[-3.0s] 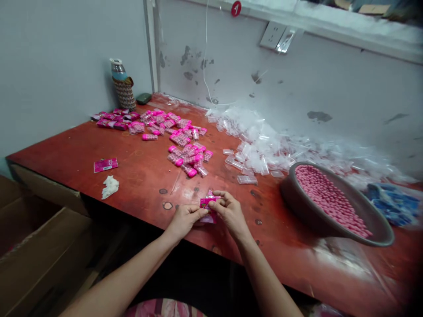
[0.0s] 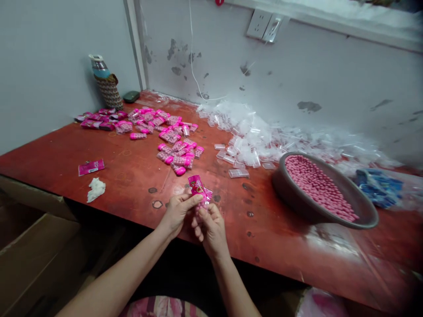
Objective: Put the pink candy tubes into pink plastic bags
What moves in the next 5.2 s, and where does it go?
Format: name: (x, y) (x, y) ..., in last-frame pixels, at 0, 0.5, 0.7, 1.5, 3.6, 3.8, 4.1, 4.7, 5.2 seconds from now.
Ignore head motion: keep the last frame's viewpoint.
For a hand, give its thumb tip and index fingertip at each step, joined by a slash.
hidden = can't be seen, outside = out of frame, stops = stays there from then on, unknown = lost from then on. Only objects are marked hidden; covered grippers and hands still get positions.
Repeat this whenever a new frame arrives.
pink plastic bag: (196, 185) (198, 193) (193, 190) (204, 196) hidden hidden hidden hidden hidden
left hand: (201, 197)/(202, 204) (206, 204)/(207, 215) (203, 199)/(206, 203) (201, 204)/(202, 216) unknown
right hand: (201, 209)/(202, 212) (201, 213)/(203, 216) (198, 215)/(202, 217) (203, 212)/(206, 214) (215, 208)/(213, 211) (224, 208)/(221, 211) (224, 206)/(222, 209) (222, 203)/(220, 202) (200, 197)/(202, 188)

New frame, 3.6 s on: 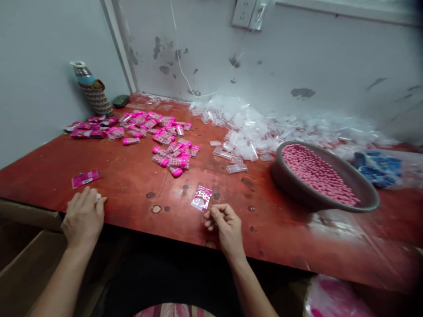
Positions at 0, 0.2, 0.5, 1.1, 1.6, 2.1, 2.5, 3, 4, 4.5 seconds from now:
pink plastic bag: (202, 197) (202, 197) (202, 197) (205, 195) (197, 198) (171, 198) (164, 197) (172, 191) (185, 186) (192, 186)
pink-capped candy tube: hidden hidden hidden hidden hidden hidden hidden (216, 178) (196, 208) (201, 207)
right hand: (214, 207)/(213, 210) (223, 206)/(221, 208) (223, 204)/(221, 207) (221, 200)/(220, 200) (198, 196)/(200, 187) (173, 162)/(176, 157) (205, 173)/(197, 169) (211, 180)/(220, 177) (197, 210)/(191, 216) (202, 207)/(195, 213)

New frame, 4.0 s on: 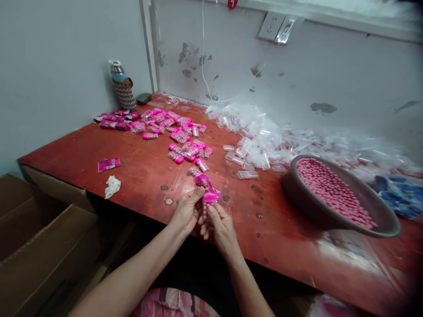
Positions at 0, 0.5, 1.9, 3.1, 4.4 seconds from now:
pink plastic bag: (202, 183) (209, 184) (216, 187) (206, 190) (208, 192)
left hand: (203, 189)/(205, 195) (216, 195)/(214, 203) (216, 200)/(216, 207) (206, 196)/(208, 205) (198, 202)/(202, 202)

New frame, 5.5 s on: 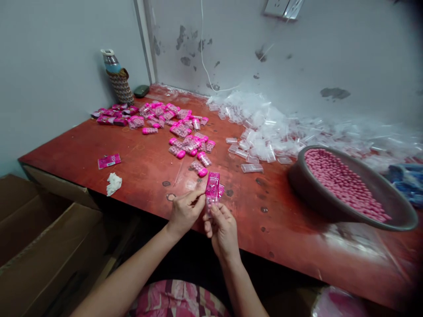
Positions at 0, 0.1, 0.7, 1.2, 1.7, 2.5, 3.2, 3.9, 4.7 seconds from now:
pink plastic bag: (212, 187) (212, 186) (214, 187) (211, 189) (205, 189) (196, 195) hidden hidden hidden
pink-capped candy tube: (211, 203) (211, 202) (213, 201) (212, 201) (208, 201) (197, 200) hidden hidden hidden
pink plastic bag: hidden hidden hidden hidden hidden (215, 192) (215, 192) (222, 192) (190, 191)
left hand: (203, 196)/(208, 193) (203, 196)/(208, 193) (204, 198)/(206, 200) (202, 211)/(205, 213) (211, 195)/(211, 204) (203, 205)/(204, 213) (208, 198)/(209, 183) (217, 199)/(216, 182) (192, 191)/(192, 192)
right hand: (213, 205)/(212, 208) (213, 205)/(212, 209) (214, 205)/(213, 208) (214, 205)/(212, 208) (207, 210)/(208, 210) (205, 211)/(206, 210) (218, 214)/(214, 217) (227, 189)/(231, 182) (198, 183)/(196, 177)

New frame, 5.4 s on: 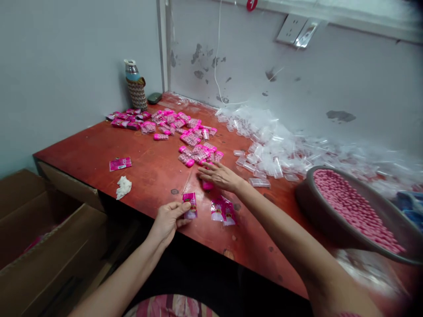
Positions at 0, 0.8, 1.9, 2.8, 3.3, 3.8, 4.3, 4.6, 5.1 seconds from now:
pink plastic bag: (190, 205) (206, 194) (231, 197) (232, 200) (225, 204) (49, 215) hidden hidden hidden
pink-capped candy tube: (206, 183) (214, 214) (233, 215) (233, 215) (225, 210) (49, 218) hidden hidden hidden
pink plastic bag: (217, 210) (217, 210) (217, 210) (217, 210) (217, 210) (217, 210) (226, 210) (230, 211) (211, 205)
left hand: (191, 203)/(190, 207) (205, 193)/(205, 200) (234, 206)/(233, 208) (237, 214)/(235, 217) (231, 218)/(231, 220) (102, 203)/(130, 188) (220, 213)/(222, 205) (225, 215)/(225, 198) (212, 206)/(211, 214)
right hand: (209, 179)/(198, 179) (214, 220)/(210, 226) (229, 222)/(227, 225) (231, 222)/(227, 227) (233, 225)/(233, 223) (258, 210)/(254, 213) (252, 212)/(248, 215) (237, 203)/(239, 198) (218, 174)/(220, 175)

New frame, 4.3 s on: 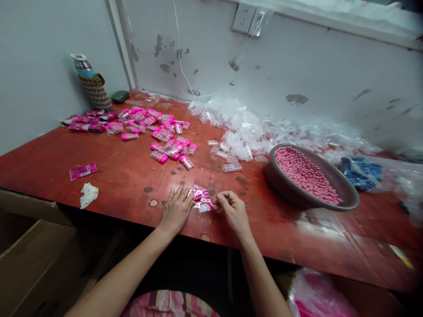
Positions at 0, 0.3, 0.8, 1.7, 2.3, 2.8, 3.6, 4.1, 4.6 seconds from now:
pink plastic bag: (200, 198) (199, 198) (179, 195) (180, 184) (188, 182) (197, 183) (197, 187) (199, 189) (194, 193)
pink-capped candy tube: (186, 162) (186, 162) (185, 163) (194, 202) (197, 202) (200, 203) (199, 204) (199, 207) (197, 209)
left hand: (193, 202)/(196, 195) (195, 203)/(195, 187) (181, 197)/(182, 204) (183, 185)/(183, 188) (193, 188)/(193, 194) (199, 191)/(199, 198) (200, 197)/(201, 202) (197, 198)/(200, 207) (193, 200)/(195, 211)
right hand: (219, 195)/(217, 199) (205, 189)/(208, 185) (187, 165)/(191, 167) (195, 207)/(190, 209) (197, 206)/(192, 208) (200, 206)/(195, 209) (199, 209)/(195, 213) (202, 211)/(196, 216) (200, 212)/(195, 219)

